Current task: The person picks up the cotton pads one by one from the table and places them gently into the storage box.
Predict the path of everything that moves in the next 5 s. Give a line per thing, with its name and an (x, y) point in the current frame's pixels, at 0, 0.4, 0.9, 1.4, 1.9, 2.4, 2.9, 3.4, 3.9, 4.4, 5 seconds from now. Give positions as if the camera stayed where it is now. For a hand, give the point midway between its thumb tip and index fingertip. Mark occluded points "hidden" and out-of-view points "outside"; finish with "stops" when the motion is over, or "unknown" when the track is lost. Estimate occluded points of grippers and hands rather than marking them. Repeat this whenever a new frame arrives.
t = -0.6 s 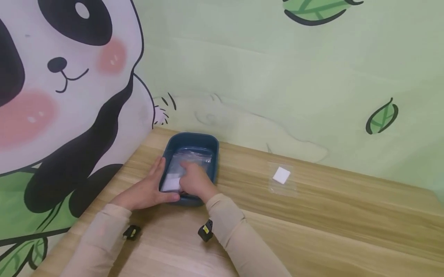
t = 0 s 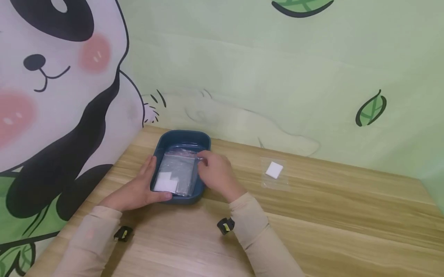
white cotton pad in clear plastic bag: (275, 172) (275, 172) (275, 172) (278, 172) (278, 171) (269, 173) (261, 174) (258, 163) (234, 162) (204, 162) (183, 166)
right hand: (198, 156) (247, 163) (280, 169) (279, 175) (281, 170) (274, 171) (265, 173) (263, 163) (240, 160) (210, 161) (186, 167)

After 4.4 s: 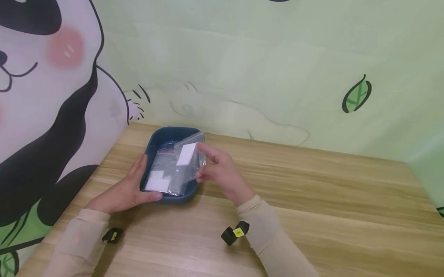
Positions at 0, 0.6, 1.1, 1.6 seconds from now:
white cotton pad in clear plastic bag: (188, 157) (169, 163) (161, 162) (162, 166)
right hand: (198, 156) (174, 163) (165, 162) (169, 164)

